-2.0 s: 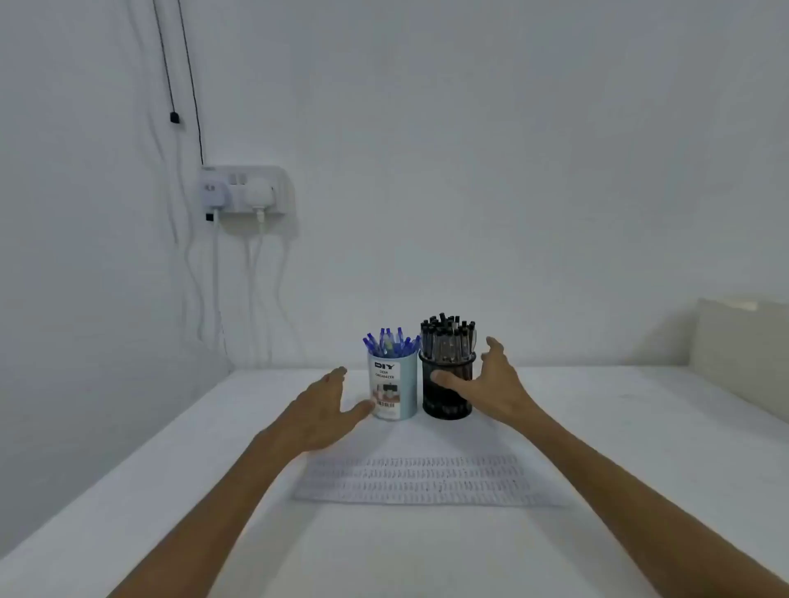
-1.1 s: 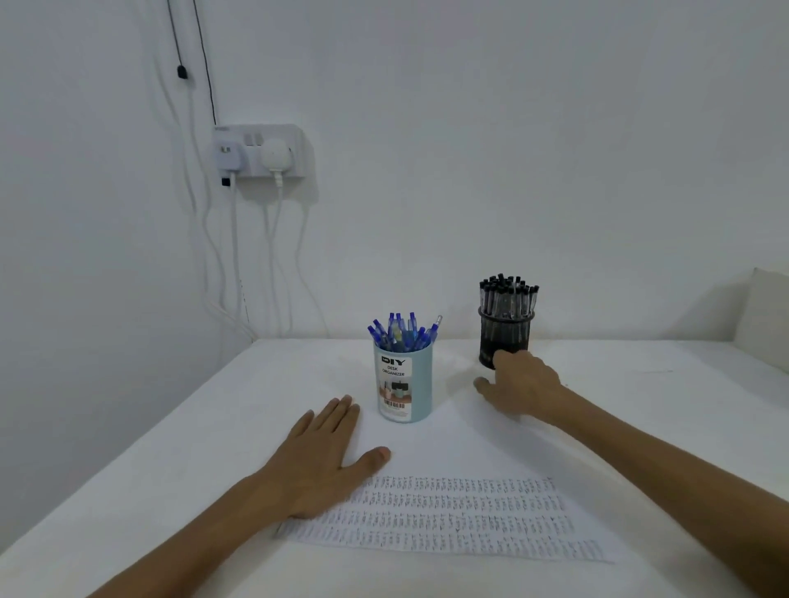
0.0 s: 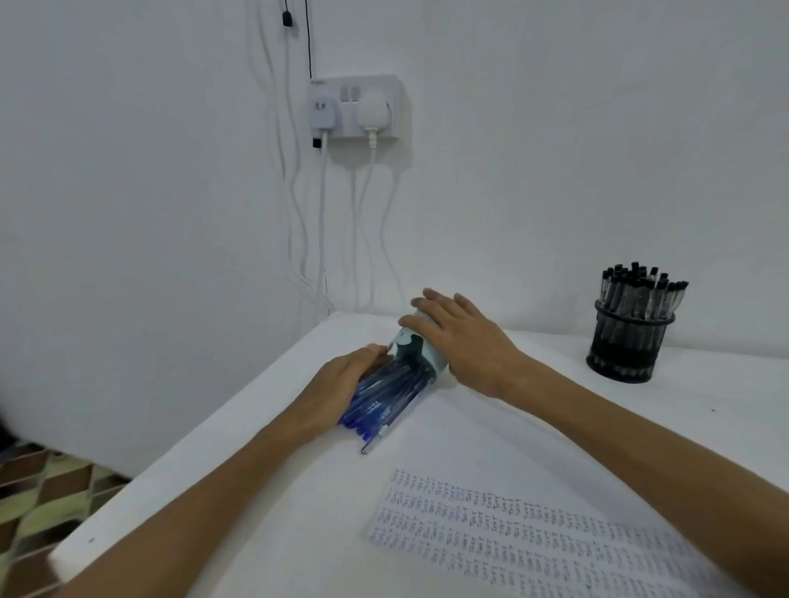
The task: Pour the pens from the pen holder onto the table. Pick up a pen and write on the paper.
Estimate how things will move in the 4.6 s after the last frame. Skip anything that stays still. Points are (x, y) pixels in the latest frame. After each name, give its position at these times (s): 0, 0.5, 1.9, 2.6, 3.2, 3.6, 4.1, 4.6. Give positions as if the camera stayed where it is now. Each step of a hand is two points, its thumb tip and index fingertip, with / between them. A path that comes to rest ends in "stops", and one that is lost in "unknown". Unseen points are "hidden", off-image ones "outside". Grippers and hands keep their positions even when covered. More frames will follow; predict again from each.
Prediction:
light blue DIY pen holder: (420, 346) (444, 303) (424, 320) stops
clear silver pen: (393, 420) (415, 426) (419, 410) (465, 338) (426, 397) (436, 388) (435, 394) (436, 395)
left hand: (373, 348)/(396, 356) (389, 367)/(402, 360) (380, 356)/(405, 359) (412, 375)/(397, 406) (401, 471)/(373, 431) (399, 472)/(378, 437) stops
right hand: (455, 350)/(405, 312) (441, 335)/(459, 289) (440, 398)/(434, 390) (442, 342)/(434, 351) (410, 425)/(407, 424) (407, 421)/(410, 431) (406, 431)/(405, 441) (407, 434)/(407, 443)

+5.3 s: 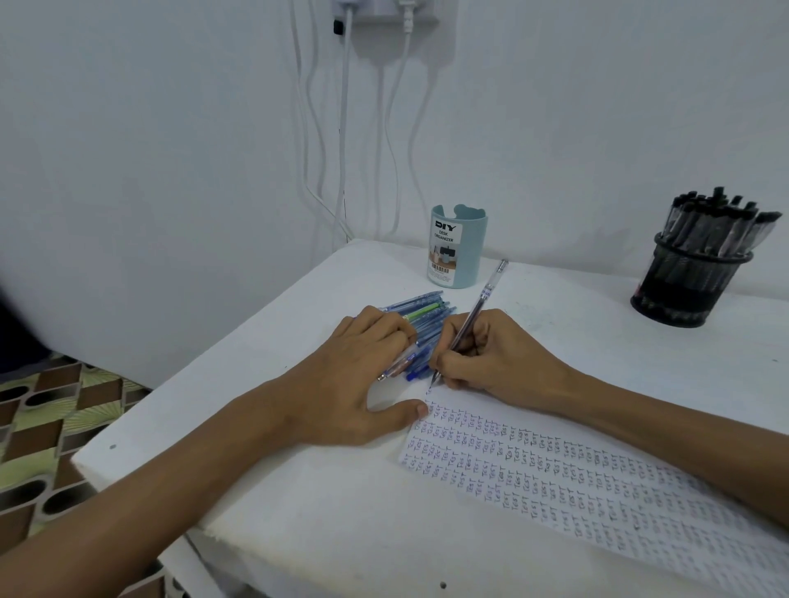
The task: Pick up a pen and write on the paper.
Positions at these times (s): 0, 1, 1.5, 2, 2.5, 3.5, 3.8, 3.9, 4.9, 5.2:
clear silver pen: (469, 323) (481, 305) (478, 306) (461, 307) (559, 313) (600, 318) stops
blue ballpoint pen: hidden hidden hidden hidden (455, 348) (448, 347) (453, 310) (476, 316) (485, 306) (478, 322)
left hand: (428, 405)/(408, 368) (409, 362)/(400, 370) (414, 365)/(403, 370) (414, 343)/(418, 365) (425, 377)/(437, 365) (419, 358)/(419, 341) (407, 327)/(414, 316) (407, 339)/(419, 330) (431, 424)/(437, 356) (431, 424)/(436, 359)
right hand: (438, 361)/(438, 369) (457, 310)/(464, 325) (452, 310)/(453, 331) (426, 318)/(430, 343) (523, 310)/(546, 309) (459, 369)/(458, 347) (469, 325)/(487, 323) (457, 326)/(504, 326) (445, 335)/(440, 344) (442, 360)/(449, 367)

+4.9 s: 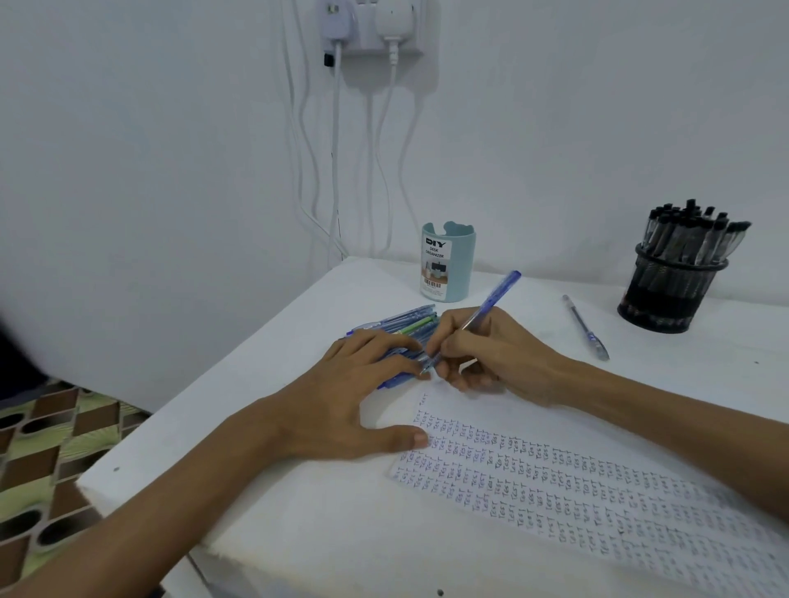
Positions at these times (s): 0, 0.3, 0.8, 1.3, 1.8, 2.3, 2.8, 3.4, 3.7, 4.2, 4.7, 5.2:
blue ballpoint pen: (475, 319) (468, 334) (467, 337) (464, 339) (464, 337) (462, 335) (463, 334) (478, 314) (481, 314) (550, 309) (556, 314) (564, 322)
blue ballpoint pen: hidden hidden hidden hidden hidden hidden hidden hidden (433, 360) (433, 360) (433, 360) (422, 375)
left hand: (426, 436)/(431, 369) (426, 436)/(430, 372) (427, 437)/(431, 373) (426, 437)/(430, 373) (426, 437)/(430, 373) (425, 437)/(430, 374) (426, 438)/(430, 374) (425, 438)/(431, 375) (425, 435)/(431, 374) (425, 428)/(433, 375) (424, 431)/(427, 367) (424, 436)/(417, 347)
right hand: (438, 349)/(433, 357) (436, 373)/(443, 379) (435, 374)/(441, 381) (433, 378)/(437, 382) (433, 375)/(441, 382) (433, 375)/(442, 381) (434, 374)/(441, 379) (446, 309)/(435, 332) (490, 283)/(469, 309) (527, 291)/(549, 301) (506, 306)/(508, 298) (457, 358)/(448, 348)

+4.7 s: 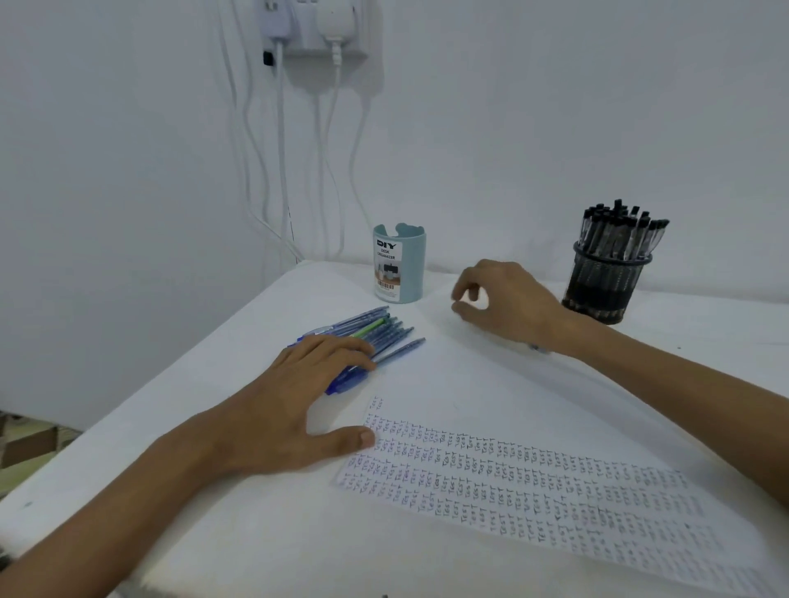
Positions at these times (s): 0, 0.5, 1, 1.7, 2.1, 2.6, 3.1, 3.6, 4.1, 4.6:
blue ballpoint pen: (381, 363) (372, 377) (385, 349) (443, 300) (439, 317) (421, 332) (416, 342) (418, 338) stops
left hand: (373, 434)/(377, 369) (373, 439)/(367, 350) (374, 435)/(371, 348) (365, 436)/(382, 375) stops
right hand: (456, 305)/(458, 298) (408, 358)/(400, 349) (402, 347)/(398, 341) (443, 255)/(418, 298) (400, 333)/(401, 347) (390, 373)/(390, 383) (387, 390)/(388, 393) (387, 384)/(391, 389) (387, 384)/(392, 387) (387, 382)/(394, 383)

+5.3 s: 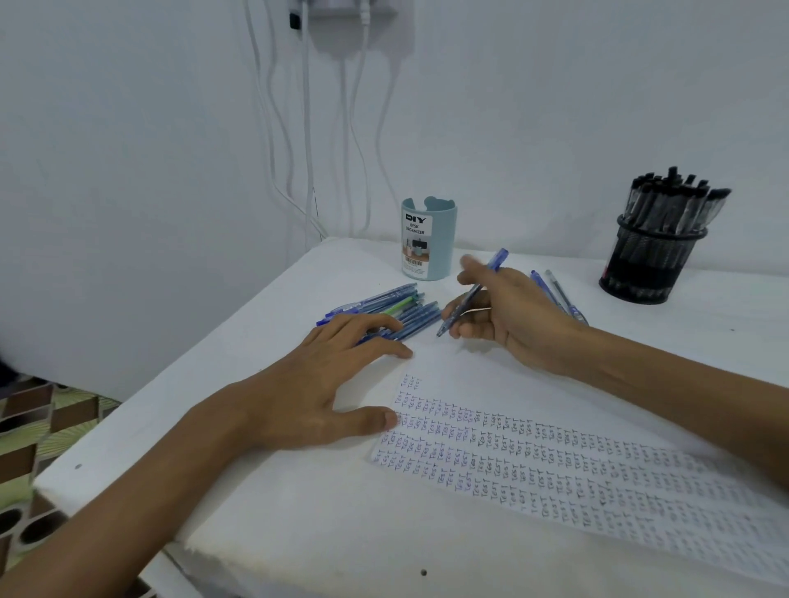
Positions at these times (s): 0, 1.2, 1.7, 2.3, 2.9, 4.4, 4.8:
blue ballpoint pen: (473, 291) hidden (531, 302) stops
blue ballpoint pen: hidden (422, 325) (408, 340) (457, 309) (477, 271) (460, 320) (460, 317)
left hand: (399, 413)/(413, 354) (396, 416)/(412, 348) (398, 414)/(400, 332) (398, 412)/(407, 337) (397, 414)/(413, 354) stops
right hand: (461, 259)/(454, 286) (478, 288)/(480, 275) (431, 335)/(423, 325) (433, 322)/(471, 316) (440, 269)/(441, 302) (426, 366)/(430, 373) (425, 361)/(430, 369)

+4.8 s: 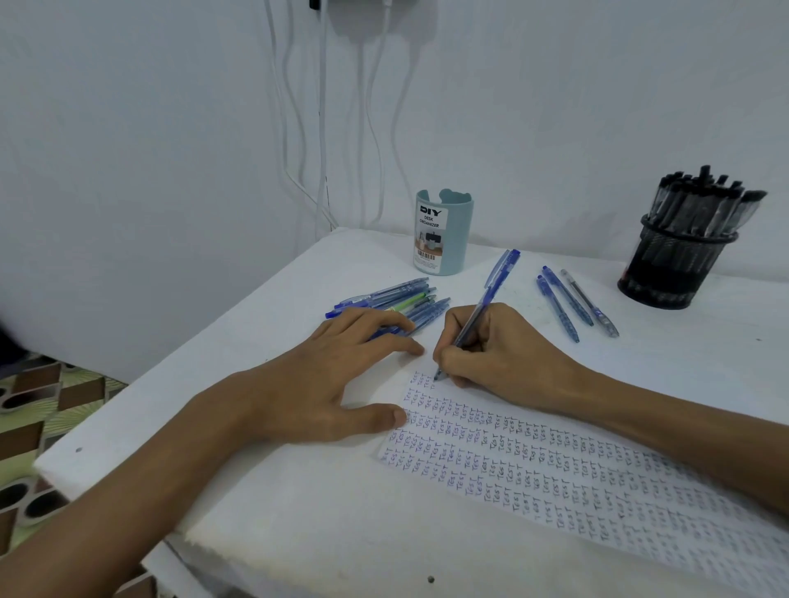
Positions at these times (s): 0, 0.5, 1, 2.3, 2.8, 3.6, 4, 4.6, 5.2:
blue ballpoint pen: (477, 313) (476, 309) (493, 287) hidden (561, 304) stops
blue ballpoint pen: hidden hidden hidden (410, 322) (427, 314) (491, 283) (487, 301) (478, 317) (478, 313)
left hand: (405, 410)/(424, 349) (405, 410)/(424, 348) (406, 408)/(423, 344) (379, 324)/(377, 319) (392, 309)/(386, 293) (419, 400)/(420, 367) (420, 403)/(417, 368) stops
right hand: (437, 357)/(442, 366) (436, 356)/(443, 364) (454, 285)/(447, 314) (487, 290)/(481, 278) (429, 319)/(457, 316) (462, 270)/(455, 305) (448, 342)/(449, 352) (438, 368)/(440, 376) (445, 366)/(448, 373)

